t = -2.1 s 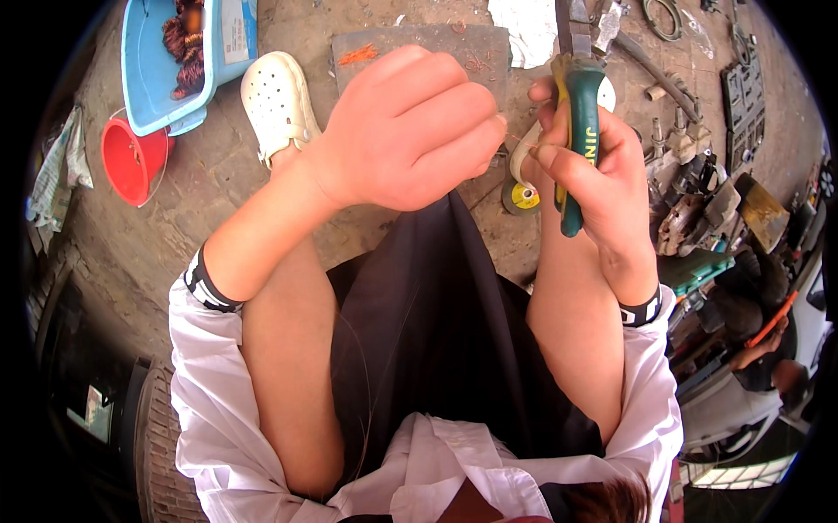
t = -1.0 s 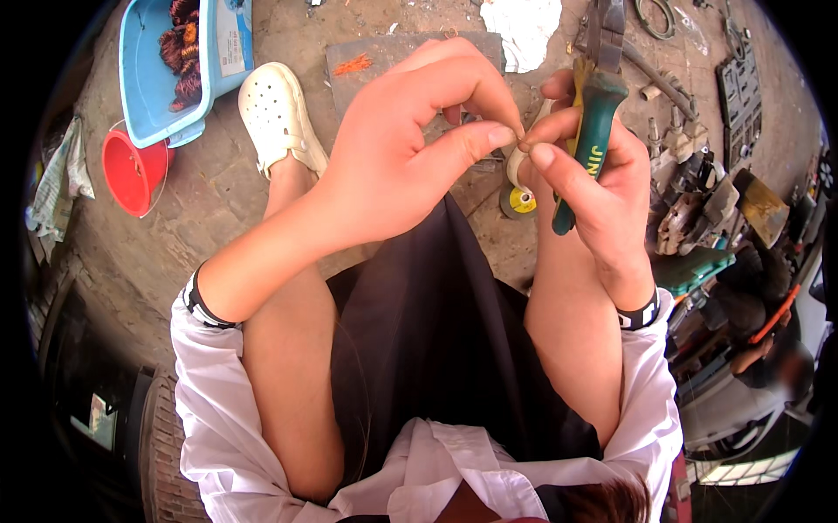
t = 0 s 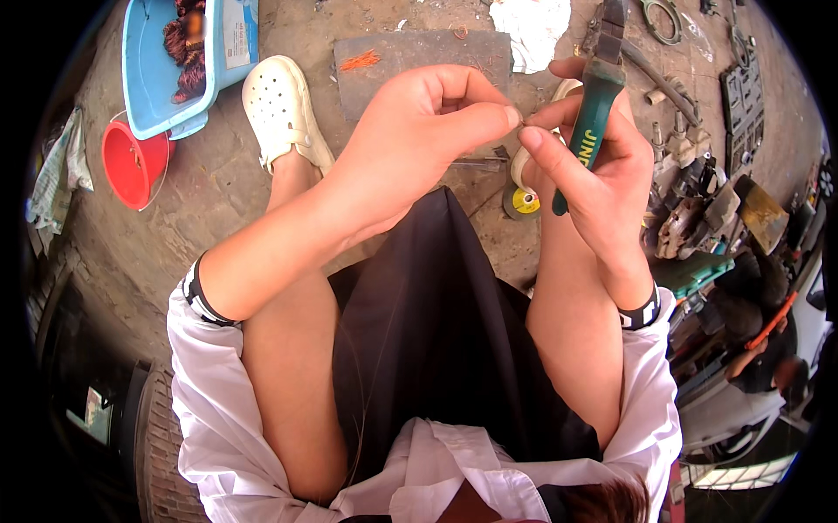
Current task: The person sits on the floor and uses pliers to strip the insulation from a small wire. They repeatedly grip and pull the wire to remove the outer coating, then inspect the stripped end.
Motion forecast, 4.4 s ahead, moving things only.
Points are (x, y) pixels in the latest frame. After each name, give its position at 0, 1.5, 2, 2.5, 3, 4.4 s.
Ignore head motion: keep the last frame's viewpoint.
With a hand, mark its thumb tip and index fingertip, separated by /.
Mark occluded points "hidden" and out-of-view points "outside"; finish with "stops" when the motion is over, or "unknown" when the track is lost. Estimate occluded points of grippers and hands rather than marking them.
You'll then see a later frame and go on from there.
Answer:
pliers with green and yellow handles: (601, 81) (612, 88) (613, 93) (620, 88) (622, 88) (536, 160)
short thin copper wire: (522, 123) (550, 144) (544, 146) (543, 133) (549, 123) (462, 73)
left hand: (510, 117)/(512, 123) (518, 131)/(523, 121) (513, 140)/(519, 130) (520, 137)/(536, 120) (522, 110)/(537, 91) (431, 81)/(417, 70)
right hand: (525, 144)/(537, 120) (556, 152)/(553, 139) (554, 157)/(551, 141) (553, 142)/(552, 131) (541, 135)/(541, 123) (527, 201)/(510, 188)

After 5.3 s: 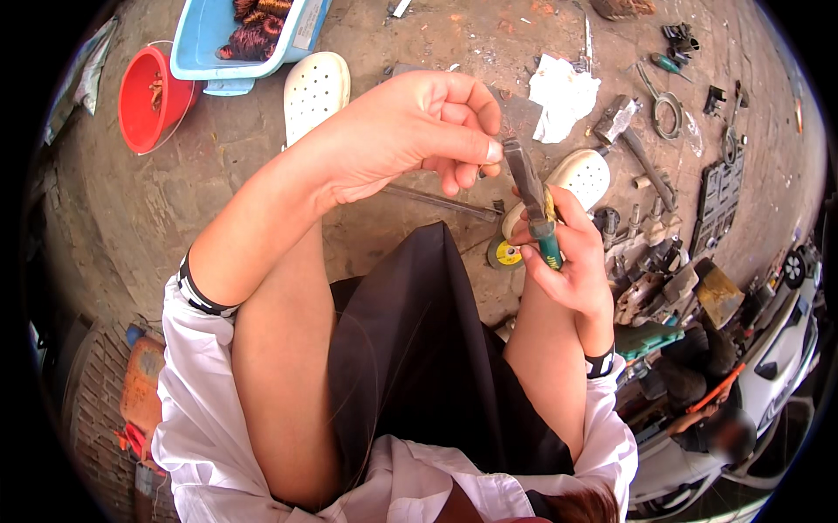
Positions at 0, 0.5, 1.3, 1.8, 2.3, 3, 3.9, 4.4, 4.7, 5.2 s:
pliers with green and yellow handles: (540, 220) (531, 226) (542, 212) (565, 204) (535, 227) (529, 231) (519, 244) (516, 240) (521, 233) (562, 146)
short thin copper wire: (503, 145) (487, 163) (525, 117) (525, 145) (481, 198) (471, 188) (457, 185) (451, 183) (462, 185) (487, 190)
left hand: (504, 150)/(493, 134) (486, 180)/(473, 152) (518, 134)/(518, 128) (518, 143)/(518, 145) (464, 197)/(467, 202) (442, 194)/(451, 181) (427, 191)/(448, 178) (412, 180)/(443, 166) (392, 143)/(414, 129) (464, 193)/(465, 187)
right hand: (534, 248)/(523, 236) (531, 256)/(520, 247) (516, 259)/(503, 250) (543, 219)/(547, 203) (544, 256)/(543, 224) (538, 258)/(535, 226) (525, 268)/(532, 251) (509, 274)/(540, 258) (528, 258)/(555, 252) (513, 217)/(525, 184)

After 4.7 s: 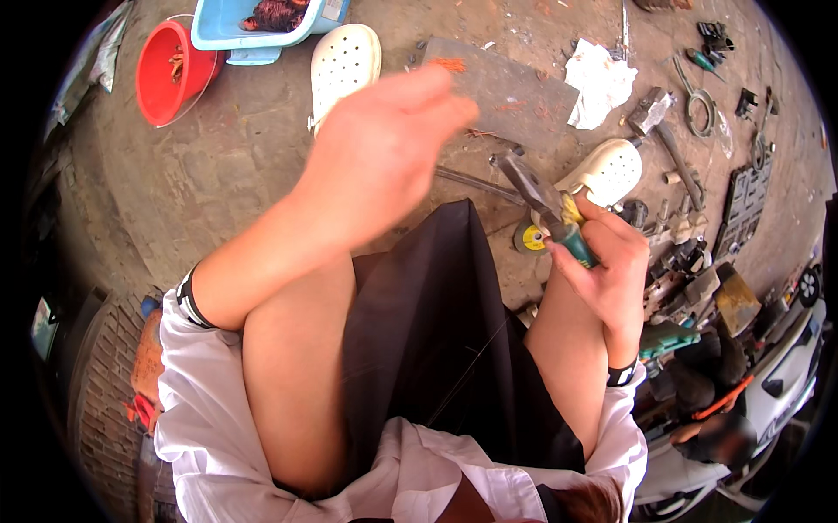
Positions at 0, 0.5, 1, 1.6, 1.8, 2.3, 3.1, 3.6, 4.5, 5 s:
pliers with green and yellow handles: (554, 218) (605, 131) (607, 129) (644, 140) (647, 142) (680, 166) (607, 166) (566, 201) (551, 194) (574, 192)
short thin copper wire: (499, 163) (527, 170) (540, 187) (566, 192) (568, 186) (570, 176) (525, 142) (509, 130) (491, 126) (523, 114)
left hand: (428, 115)/(452, 101) (504, 170)/(504, 165) (521, 190)/(525, 180) (535, 193)/(542, 186) (527, 189)/(534, 183) (535, 181)/(546, 163) (516, 137)/(520, 137) (494, 138)/(501, 132) (462, 127)/(464, 121) (498, 125)/(508, 115)
right hand: (559, 244)/(586, 240) (551, 199)/(565, 167) (549, 188)/(555, 170) (603, 188)/(596, 175) (589, 192)/(587, 178) (584, 187)/(595, 175) (568, 216)/(562, 201) (557, 240)/(567, 221) (543, 230)/(560, 215) (557, 219)/(567, 206)

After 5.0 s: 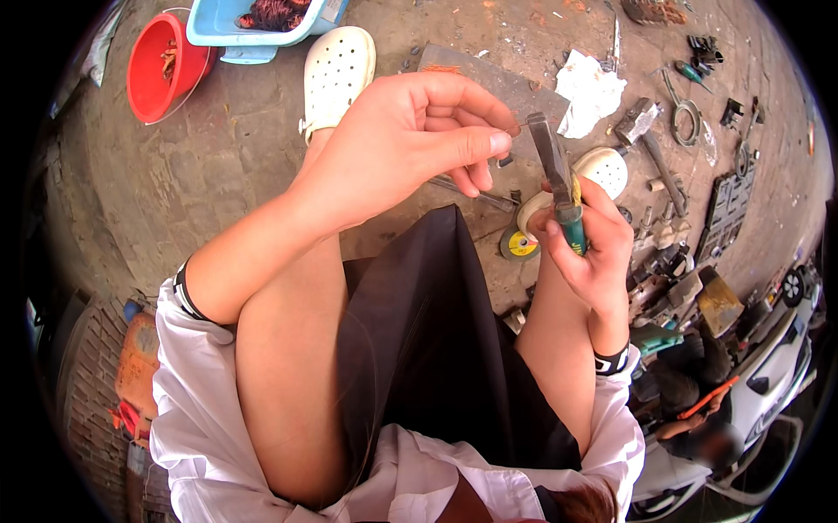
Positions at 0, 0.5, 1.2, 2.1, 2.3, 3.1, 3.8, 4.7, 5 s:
pliers with green and yellow handles: (566, 201) (569, 206) (566, 211) (565, 219) (569, 219) (568, 220) (606, 141) (592, 137) (575, 136)
short thin copper wire: (521, 126) (525, 127) (518, 123) (518, 127) (529, 128) (518, 130) (527, 171) (540, 198) (541, 206)
left hand: (501, 137)/(509, 127) (501, 134)/(510, 130) (478, 128)/(492, 119) (485, 118)/(503, 147) (499, 129)/(516, 153) (480, 128)/(490, 128) (502, 180)/(506, 189) (522, 204)/(524, 212) (519, 211)/(526, 216)
right hand: (548, 227)/(558, 214) (547, 234)/(546, 229) (550, 246)/(548, 240) (545, 248)/(542, 242) (546, 251)/(539, 252) (550, 250)/(543, 249) (541, 190)/(544, 167) (552, 178)/(546, 181) (553, 177)/(531, 170)

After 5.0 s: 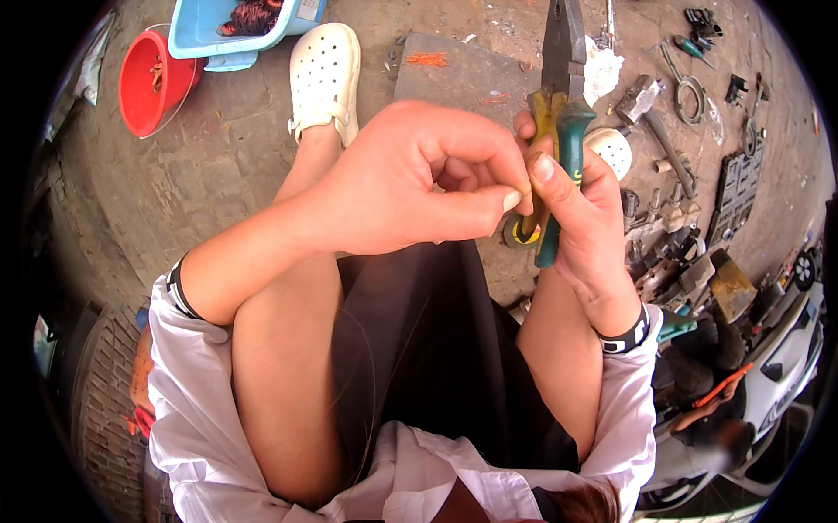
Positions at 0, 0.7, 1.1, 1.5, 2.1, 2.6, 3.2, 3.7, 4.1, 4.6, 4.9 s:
pliers with green and yellow handles: (562, 112) (600, 122) (615, 135) (611, 132) (608, 125) (600, 124) (607, 122) (606, 129) (595, 122) (614, 132) (621, 134)
short thin copper wire: (529, 191) (538, 178) (535, 182) (535, 181) (531, 180) (526, 187) (532, 179) (535, 190) (538, 172) (531, 163) (542, 172)
left hand: (504, 198)/(512, 202) (502, 193)/(517, 188) (499, 192)/(511, 189) (513, 183)/(522, 197) (515, 183)/(526, 193) (509, 181)/(520, 195) (510, 199)/(501, 194) (517, 201)/(495, 195) (516, 183)/(500, 175) (513, 171)/(507, 180) (517, 177)/(519, 177)
right hand: (539, 159)/(518, 153) (542, 162)/(541, 165) (532, 175)/(545, 173) (531, 173)/(542, 173) (536, 166)/(545, 174) (529, 170)/(536, 173) (538, 162)/(546, 168) (538, 172)/(546, 179) (565, 153)/(551, 168) (552, 180)/(550, 153) (544, 177)/(544, 165)

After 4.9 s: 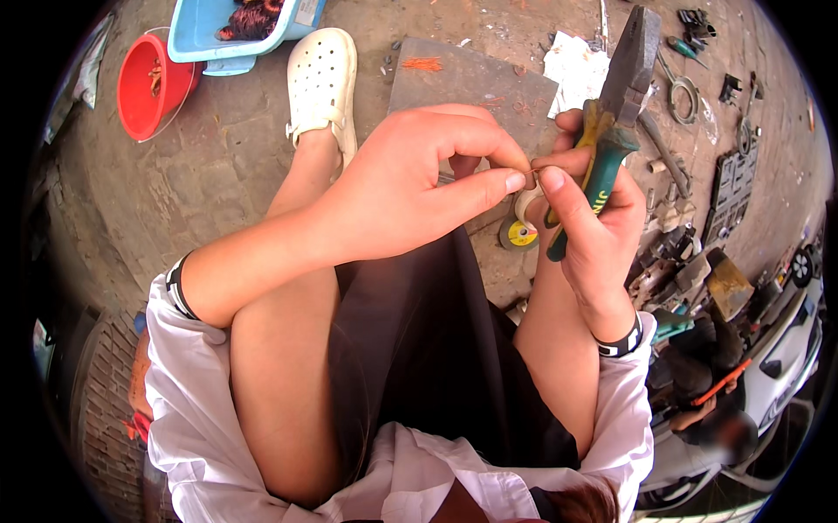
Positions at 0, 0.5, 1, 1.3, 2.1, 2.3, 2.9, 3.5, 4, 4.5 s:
pliers with green and yellow handles: (611, 135) (599, 125) (593, 126) (592, 125) (592, 123) (594, 124) (605, 124) stops
left hand: (510, 179)/(512, 179) (513, 181)/(504, 188) (515, 176)/(508, 190) (515, 172)/(509, 185) (516, 170)/(513, 191) (519, 175)/(516, 199) (510, 174)/(508, 173) (509, 180)/(505, 179) (506, 166)/(507, 179) (510, 171)/(508, 189)

